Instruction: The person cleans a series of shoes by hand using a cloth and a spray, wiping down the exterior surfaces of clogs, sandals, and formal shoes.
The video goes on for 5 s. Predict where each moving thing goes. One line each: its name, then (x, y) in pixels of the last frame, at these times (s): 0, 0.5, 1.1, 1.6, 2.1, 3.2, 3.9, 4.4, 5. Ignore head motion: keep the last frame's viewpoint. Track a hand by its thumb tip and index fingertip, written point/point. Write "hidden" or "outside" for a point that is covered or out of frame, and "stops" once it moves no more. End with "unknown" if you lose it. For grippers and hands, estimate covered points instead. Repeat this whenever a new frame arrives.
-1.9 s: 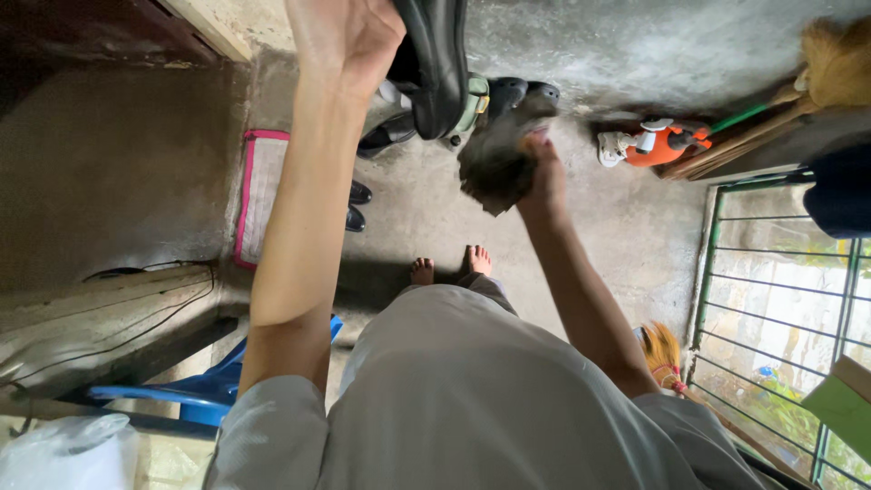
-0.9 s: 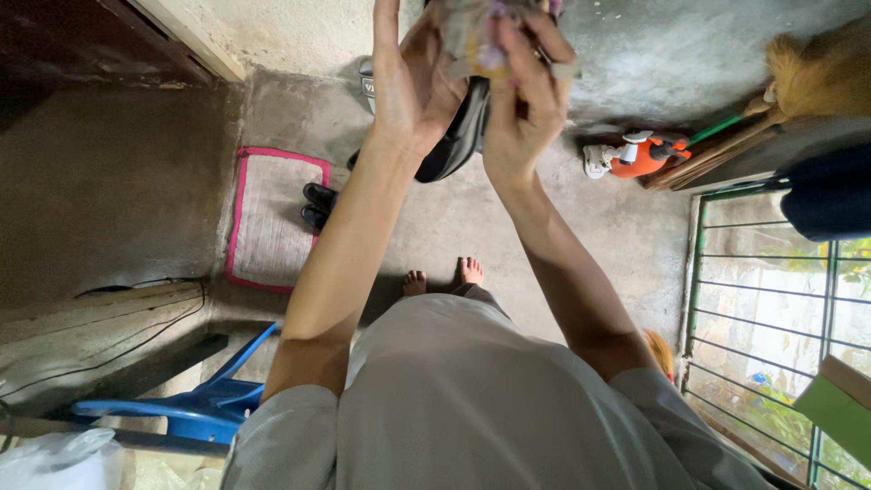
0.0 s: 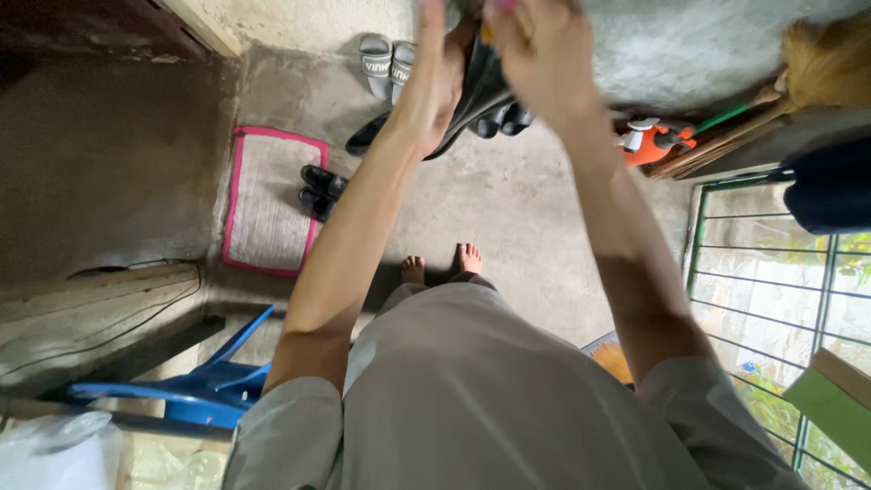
black leather loafer: (474, 93) (485, 97) (424, 111) (404, 134) (416, 132) (466, 157) (452, 86) (456, 124) (462, 154)
multicolored cleaning cloth: (495, 19) (524, 37) (485, 86) (471, 92) (478, 94) (548, 109) (557, 120) (488, 61) (501, 115)
left hand: (420, 14)/(489, 20) (441, 25)/(484, 14) (410, 59)/(389, 85) (374, 92)/(365, 108) (393, 89)/(373, 102) (453, 140)/(412, 141) (445, 11)/(425, 47) (431, 35)/(469, 51) (482, 103)/(480, 123)
right hand: (496, 12)/(500, 5) (521, 29)/(523, 10) (489, 92)/(474, 97) (483, 120)/(466, 129) (482, 119)/(477, 100) (566, 94)/(550, 83) (586, 114)/(574, 96) (486, 60)/(479, 40) (472, 118)/(478, 107)

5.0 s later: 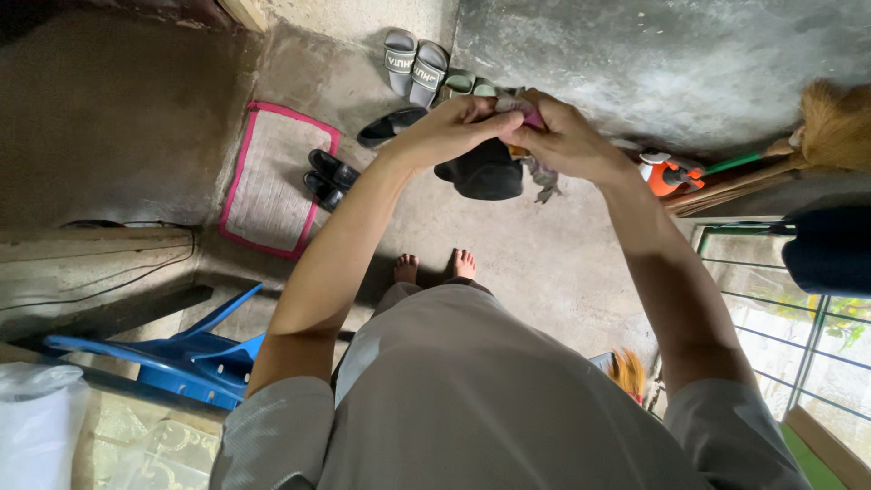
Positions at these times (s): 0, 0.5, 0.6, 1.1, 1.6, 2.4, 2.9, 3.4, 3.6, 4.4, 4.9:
black leather loafer: (483, 166) (470, 193) (471, 213) (487, 106) (498, 43) (484, 64) (473, 89) (483, 107) (506, 78) (502, 81) (469, 82)
multicolored cleaning cloth: (528, 133) (500, 177) (483, 195) (491, 184) (729, 46) (544, 13) (515, 37) (531, 50) (583, 27) (553, 48) (512, 61)
left hand: (512, 119)/(505, 137) (489, 106)/(482, 149) (499, 119)/(490, 156) (452, 96)/(479, 110) (437, 31)/(509, 32) (407, 35)/(504, 25) (421, 29)/(512, 17) (434, 28)/(529, 19) (448, 26)/(544, 25) (429, 17)/(536, 10) (419, 15)/outside
right hand: (500, 132)/(506, 122) (483, 193)/(488, 173) (466, 214)/(480, 197) (436, 232)/(443, 214) (720, 74)/(724, 60) (574, 45)/(570, 62) (518, 67)/(515, 18) (536, 73)/(531, 33) (556, 51)/(564, 10) (567, 75)/(564, 24) (505, 109)/(486, 69)

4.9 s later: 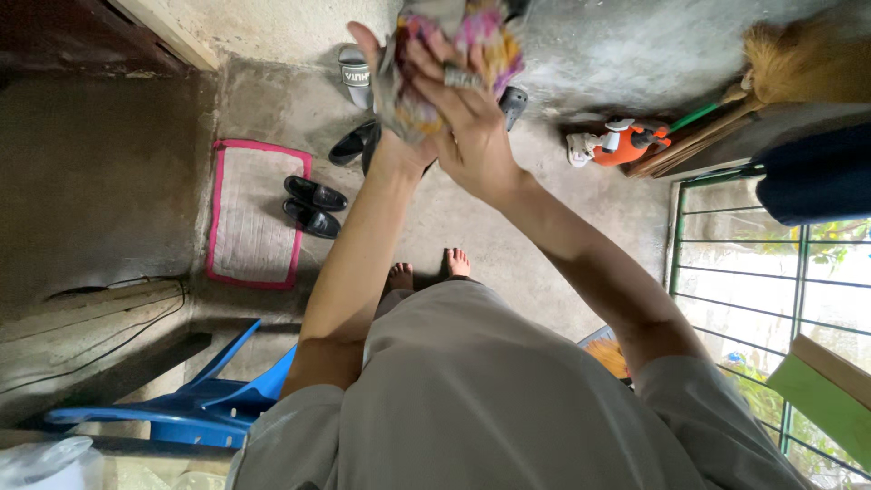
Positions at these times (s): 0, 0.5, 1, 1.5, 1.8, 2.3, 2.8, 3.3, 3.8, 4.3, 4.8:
black leather loafer: (408, 88) (413, 39) (454, 69) (451, 37) (438, 52) (351, 144) (372, 135) (385, 124) (435, 77) (433, 37) (465, 65)
multicolored cleaning cloth: (446, 61) (442, 79) (516, 15) (497, 79) (605, 0) (440, 70) (474, 46) (496, 35) (575, 16) (472, 93) hidden
left hand: (345, 33)/outside (315, 36)/(431, 23) (358, 26)/outside (374, 6)/outside (496, 99)/(489, 64) (492, 112)/(496, 81) (499, 127)/(496, 86) (498, 138)/(490, 99) (497, 141)/(489, 103) (347, 20)/outside (374, 31)/(481, 11)
right hand: (450, 109)/(422, 73) (456, 117)/(432, 91) (532, 45)/(536, 4) (511, 94)/(529, 42) outside (450, 134)/(405, 116) (502, 92)/(479, 77) (516, 86)/(503, 49) (585, 28)/outside (498, 132)/(503, 68) unknown

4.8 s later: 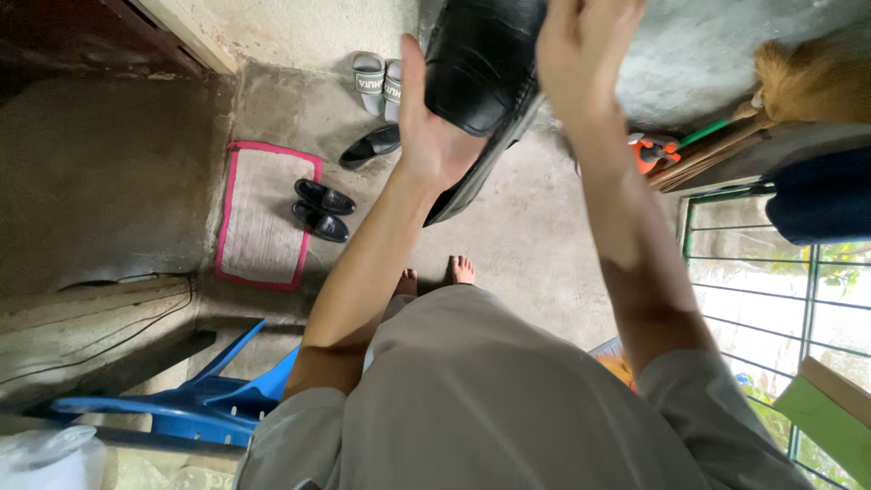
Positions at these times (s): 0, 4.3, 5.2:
black leather loafer: (483, 75) (446, 93) (467, 105)
left hand: (398, 40)/(500, 24) (398, 55)/(460, 52) (416, 73)/(487, 67)

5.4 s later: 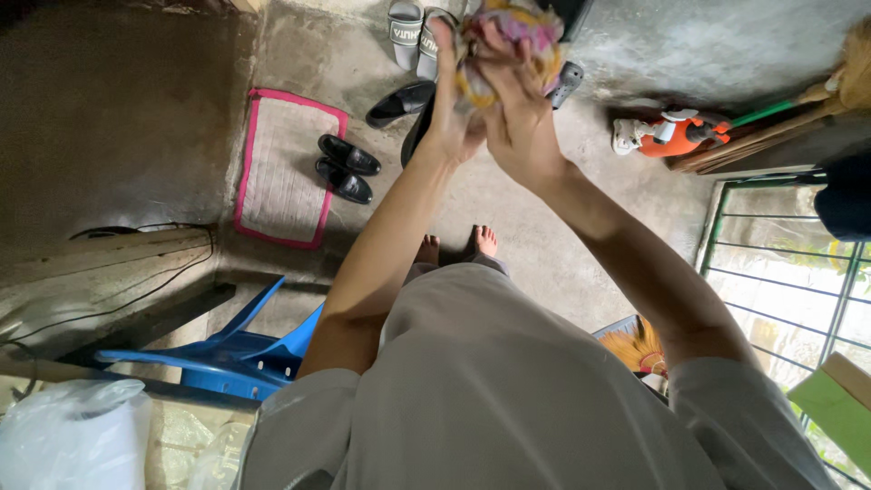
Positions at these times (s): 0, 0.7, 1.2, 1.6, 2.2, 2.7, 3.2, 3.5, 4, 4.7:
black leather loafer: (476, 82) (506, 60) (456, 79) (401, 98) (348, 43) (381, 42) (394, 50) (360, 24) stops
multicolored cleaning cloth: (509, 48) (583, 67) (508, 60) (442, 66) (403, 86) (412, 98) (418, 104) (424, 107) (444, 117) (396, 57)
black leather loafer: (400, 103) (400, 103) (400, 103) (400, 103) (400, 103) (400, 103) (400, 103) (400, 103) (416, 88) (376, 88)
left hand: (431, 33)/(523, 23) (429, 47)/(488, 45) (404, 86)/(421, 79) (364, 107)/(373, 105) (331, 57)/(338, 50) (356, 31)/(366, 25) (365, 37)/(378, 36) (374, 58)/(384, 65) (405, 69)/(418, 84) (369, 77)/(403, 72)
right hand: (504, 84)/(489, 63) outside/(602, 7) (504, 21)/(510, 7) (443, 48)/(445, 49) (411, 71)/(411, 68) (423, 90)/(421, 87) (430, 96)/(427, 94) (435, 96)/(434, 97) (453, 106)/(454, 106) (401, 80)/(387, 68)

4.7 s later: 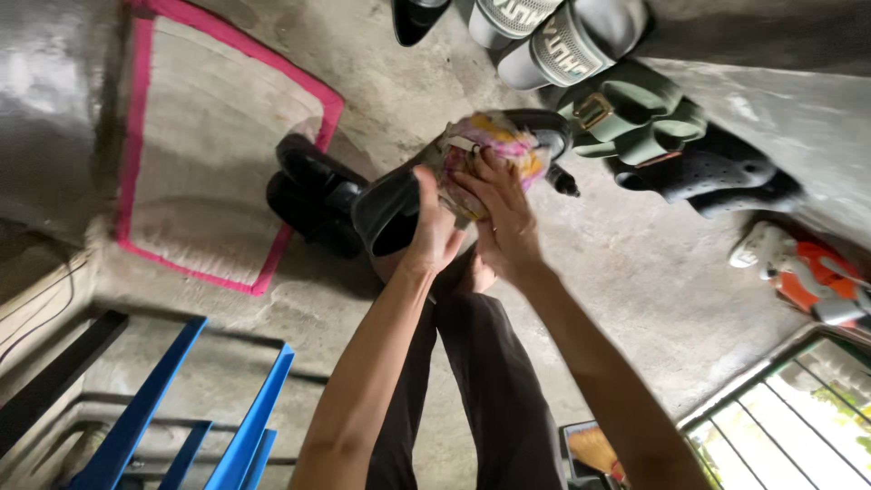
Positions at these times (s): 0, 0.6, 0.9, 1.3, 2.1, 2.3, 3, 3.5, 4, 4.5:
multicolored cleaning cloth: (490, 159) (442, 392) hidden hidden hidden hidden hidden hidden hidden hidden
black leather loafer: (422, 191) (338, 277) hidden hidden hidden hidden hidden hidden hidden hidden
left hand: (417, 176)/(481, 163) (186, 371)/(432, 216) unknown
right hand: (486, 209)/(467, 182) outside/(380, 489) unknown

